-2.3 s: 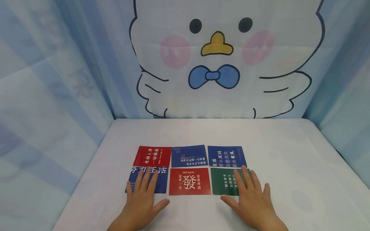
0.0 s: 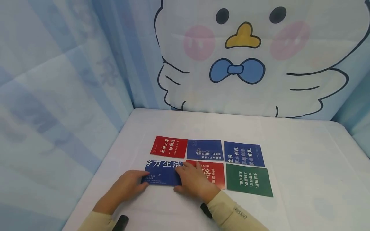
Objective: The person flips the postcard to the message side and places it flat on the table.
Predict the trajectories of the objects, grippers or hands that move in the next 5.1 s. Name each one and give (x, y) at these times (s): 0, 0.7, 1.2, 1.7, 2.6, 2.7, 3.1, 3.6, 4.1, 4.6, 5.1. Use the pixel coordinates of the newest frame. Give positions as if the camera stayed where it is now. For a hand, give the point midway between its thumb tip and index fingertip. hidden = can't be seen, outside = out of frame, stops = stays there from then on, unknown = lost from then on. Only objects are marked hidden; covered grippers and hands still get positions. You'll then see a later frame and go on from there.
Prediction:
left hand: (150, 179) (145, 168) (142, 162) (143, 163) (146, 170) (146, 171) (147, 170) (148, 170) (153, 169) (177, 175) (190, 177)
right hand: (177, 178) (179, 171) (182, 162) (180, 164) (179, 173) (179, 173) (179, 172) (179, 172) (178, 174) (208, 171) (219, 177)

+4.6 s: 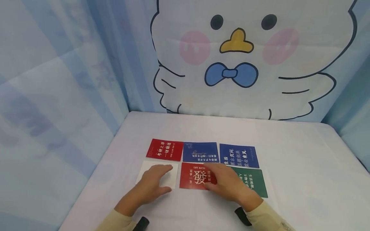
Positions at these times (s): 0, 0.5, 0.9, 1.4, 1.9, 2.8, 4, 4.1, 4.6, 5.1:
left hand: (173, 178) (186, 180) (186, 178) (186, 180) stops
right hand: (204, 173) (215, 179) (214, 179) stops

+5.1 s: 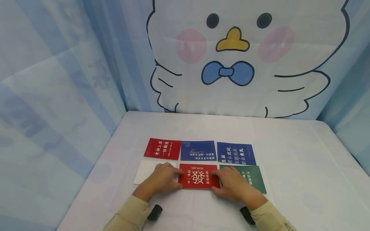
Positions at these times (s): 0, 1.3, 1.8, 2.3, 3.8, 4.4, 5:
left hand: (184, 180) (180, 168) (179, 163) (183, 168) (182, 171) stops
right hand: (212, 180) (217, 169) (218, 167) (217, 168) (213, 172) stops

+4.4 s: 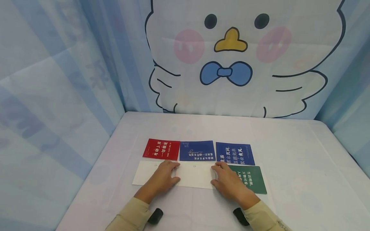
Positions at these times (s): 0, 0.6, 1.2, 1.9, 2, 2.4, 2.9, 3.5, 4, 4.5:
left hand: (181, 172) (182, 173) (182, 173) (206, 172) (211, 173) (223, 177) (225, 181) (227, 182) (227, 181) (223, 176)
right hand: (212, 173) (211, 174) (211, 173) (232, 170) (236, 171) (246, 175) (248, 181) (248, 182) (252, 181) (262, 180)

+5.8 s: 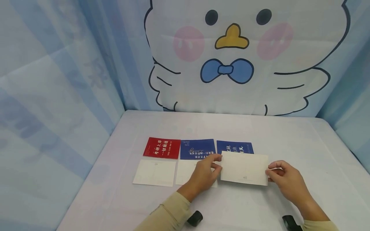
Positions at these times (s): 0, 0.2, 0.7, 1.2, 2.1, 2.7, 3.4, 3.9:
green postcard: (245, 169) (244, 169) (242, 175) (240, 177) stops
left hand: (223, 162) (223, 164) (224, 172) (223, 176) (223, 177) (223, 178) (224, 159) (223, 150)
right hand: (267, 168) (266, 169) (261, 176) (258, 178) (257, 179) (256, 178) (255, 161) (248, 153)

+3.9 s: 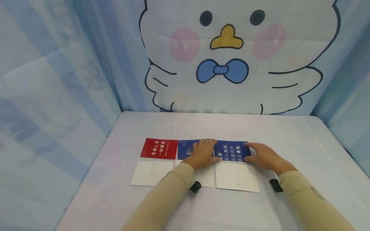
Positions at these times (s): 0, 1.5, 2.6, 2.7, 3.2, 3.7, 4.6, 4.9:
left hand: (220, 149) (219, 153) (217, 140) (217, 139) (217, 142) (218, 144) (219, 149) (219, 149)
right hand: (245, 151) (247, 150) (253, 143) (254, 143) (256, 144) (254, 146) (249, 150) (249, 151)

